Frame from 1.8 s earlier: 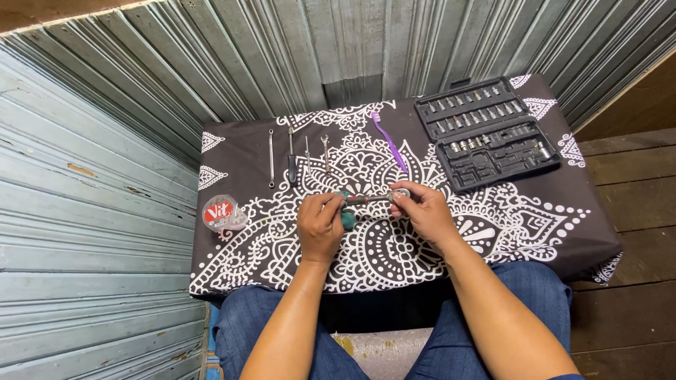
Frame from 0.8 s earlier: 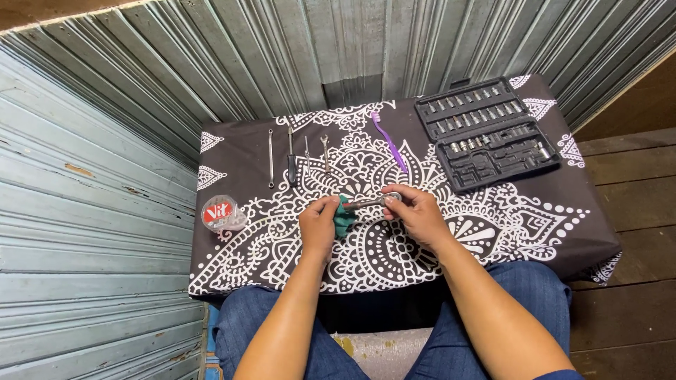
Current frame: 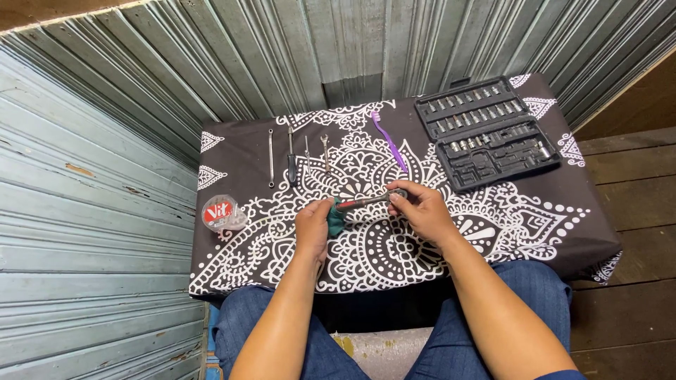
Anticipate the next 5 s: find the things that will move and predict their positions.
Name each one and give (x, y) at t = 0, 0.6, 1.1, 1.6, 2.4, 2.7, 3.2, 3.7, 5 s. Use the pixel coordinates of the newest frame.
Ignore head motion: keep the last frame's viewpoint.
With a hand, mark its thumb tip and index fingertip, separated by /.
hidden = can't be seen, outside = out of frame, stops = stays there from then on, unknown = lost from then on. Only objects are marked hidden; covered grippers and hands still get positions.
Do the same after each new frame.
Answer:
metal ratchet wrench with red and black handle: (364, 201) (360, 209) (361, 208) (361, 200) (362, 195) (363, 194) (363, 197) (364, 200) (341, 191)
left hand: (332, 202)/(334, 203) (346, 205)/(349, 204) (347, 203)/(349, 202) (334, 198)/(338, 194) (317, 198)/(323, 194) (307, 198)/(317, 195) (304, 201)/(313, 199) (320, 198)/(329, 195) (316, 192)/(323, 187)
right hand: (393, 196)/(389, 186) (382, 201)/(376, 194) (385, 200)/(380, 189) (389, 196)/(386, 185) (392, 194)/(390, 183) (395, 193)/(392, 181) (394, 195)/(391, 184) (395, 196)/(391, 185) (349, 225)/(346, 215)

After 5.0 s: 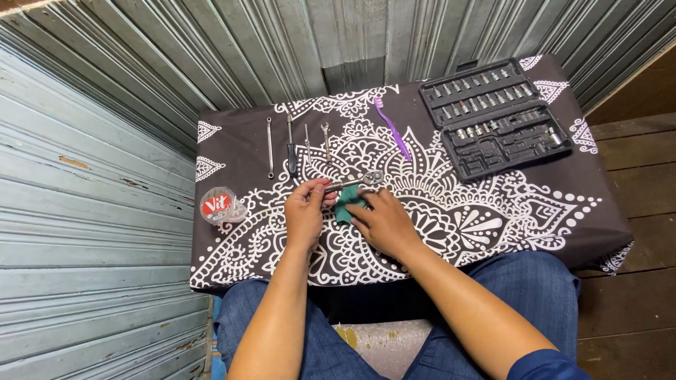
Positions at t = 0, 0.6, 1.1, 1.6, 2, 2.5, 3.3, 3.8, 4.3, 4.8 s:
metal ratchet wrench with red and black handle: (344, 184) (356, 197) (356, 199) (356, 197) (356, 196) (356, 197) (354, 194) stops
green cloth: (348, 203) (361, 199) (364, 201) (366, 198) (369, 197) (369, 199) (362, 189) (368, 192) (359, 187) (364, 192)
left hand: (318, 184)/(325, 179) (338, 191)/(344, 188) stops
right hand: (353, 218)/(349, 208) (364, 198)/(366, 190) (368, 199)/(368, 193) (371, 197)/(367, 188) (371, 198)/(368, 187) (372, 197)/(371, 190) (371, 194)/(368, 186) stops

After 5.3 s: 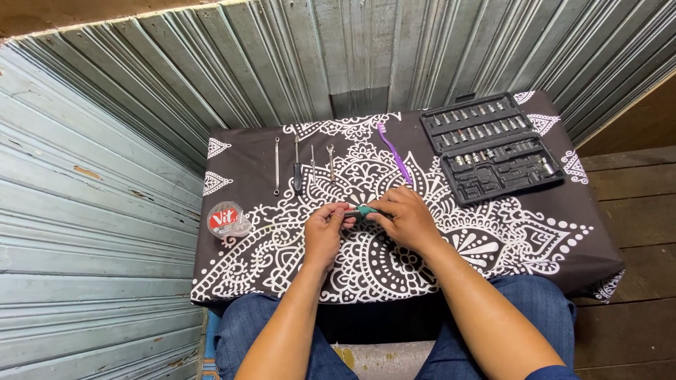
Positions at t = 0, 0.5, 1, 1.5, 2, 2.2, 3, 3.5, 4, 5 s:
green cloth: (365, 211) (364, 210) (366, 211) (361, 208) (386, 197) (390, 204) (389, 206) (384, 209) (388, 206) (380, 201)
right hand: (369, 215)/(369, 207) (368, 213)/(366, 207) (365, 215)/(368, 208) (368, 212)/(366, 207) (390, 197)/(386, 189) (382, 207)/(383, 194) (381, 207)/(385, 195) (386, 200)/(384, 192) (383, 210)/(383, 193) (391, 209)/(383, 192)

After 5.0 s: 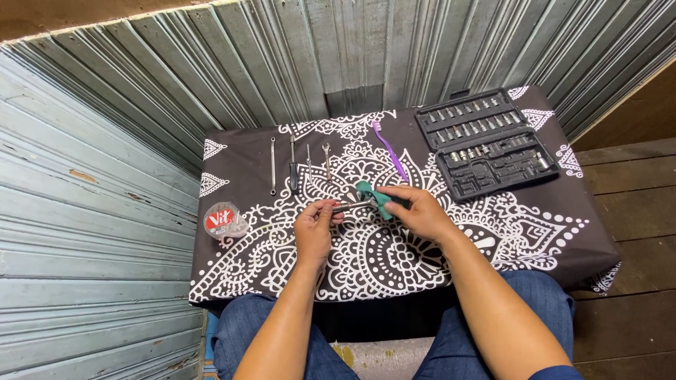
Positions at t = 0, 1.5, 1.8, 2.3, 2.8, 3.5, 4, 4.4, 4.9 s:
green cloth: (376, 198) (366, 212) (370, 193) (387, 207) (388, 208) (386, 201) (396, 198) (391, 200) (385, 205)

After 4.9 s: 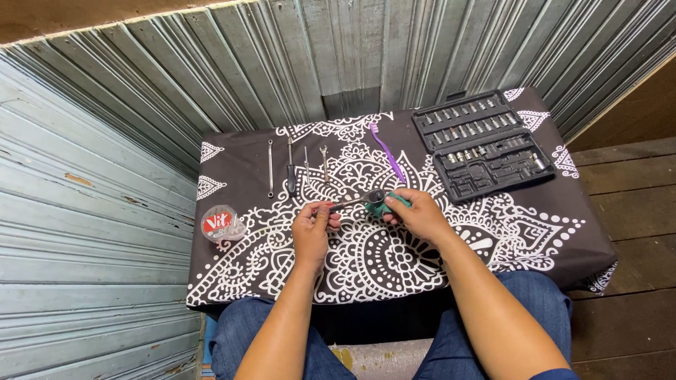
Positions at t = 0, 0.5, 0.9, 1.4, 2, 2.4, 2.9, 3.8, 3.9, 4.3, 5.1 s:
green cloth: (382, 207) (379, 197) (373, 200) (372, 196) (376, 203) (386, 199) (385, 207) (381, 216) (381, 218) (381, 217) (373, 216)
right hand: (385, 199)/(381, 200) (380, 205)/(377, 193) (384, 205)/(374, 200) (378, 206)/(380, 205) (385, 199)/(379, 192) (391, 195)/(390, 179) (380, 204)/(378, 199) (383, 199)/(370, 193) (382, 202)/(374, 197) (377, 208)/(381, 188) (376, 205)/(370, 201)

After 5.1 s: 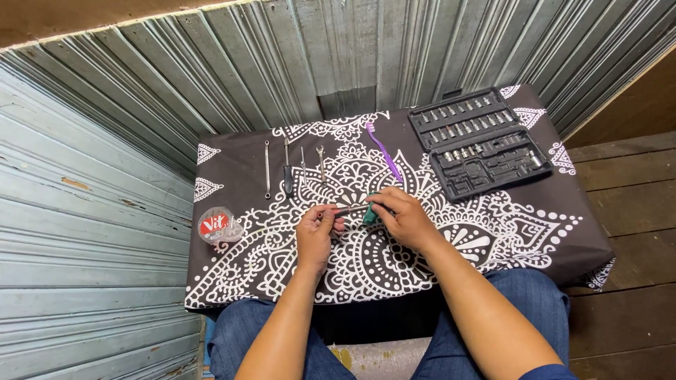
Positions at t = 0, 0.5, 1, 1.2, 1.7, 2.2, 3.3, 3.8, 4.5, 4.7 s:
right hand: (373, 204)/(367, 200) (383, 194)/(379, 190) (374, 206)/(375, 188) (373, 204)/(370, 196) (371, 210)/(376, 189) (384, 219)/(382, 189) (372, 209)/(375, 195) (373, 204)/(369, 200) (365, 209)/(368, 207) (367, 217)/(368, 210)

